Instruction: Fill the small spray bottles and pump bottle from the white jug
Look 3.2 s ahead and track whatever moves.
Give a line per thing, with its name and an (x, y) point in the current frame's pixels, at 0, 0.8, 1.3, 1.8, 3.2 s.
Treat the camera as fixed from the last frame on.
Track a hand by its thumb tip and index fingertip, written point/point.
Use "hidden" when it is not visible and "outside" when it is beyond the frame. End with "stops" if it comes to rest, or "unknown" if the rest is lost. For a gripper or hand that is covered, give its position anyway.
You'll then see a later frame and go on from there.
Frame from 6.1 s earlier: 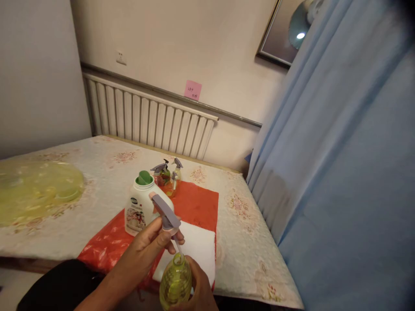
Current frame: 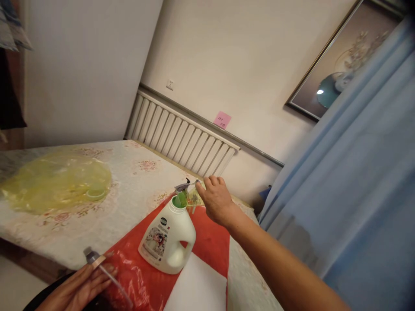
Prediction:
yellow-green ribbed plastic bottle: (196, 199) (205, 253) (208, 273) (203, 285) (209, 303)
grey and pink trigger spray head with tube: hidden (124, 216) (165, 219) (189, 245) (209, 245)
right hand: (207, 200)/(198, 186) (202, 270)/(207, 238) (205, 302)/(212, 256) outside/(204, 273) outside/(207, 276)

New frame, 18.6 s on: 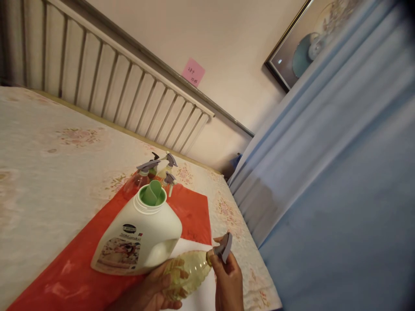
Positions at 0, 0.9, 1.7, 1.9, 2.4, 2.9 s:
yellow-green ribbed plastic bottle: (187, 273) hidden (187, 273) (188, 275) (189, 282) (190, 291)
grey and pink trigger spray head with tube: (224, 248) (227, 248) (244, 242) (259, 236) (268, 242) (195, 219)
right hand: (212, 252)/(212, 248) (219, 255)/(219, 240) (236, 247)/(238, 234) (252, 243)/(253, 236) (265, 241)/(264, 240) (198, 226)/(195, 221)

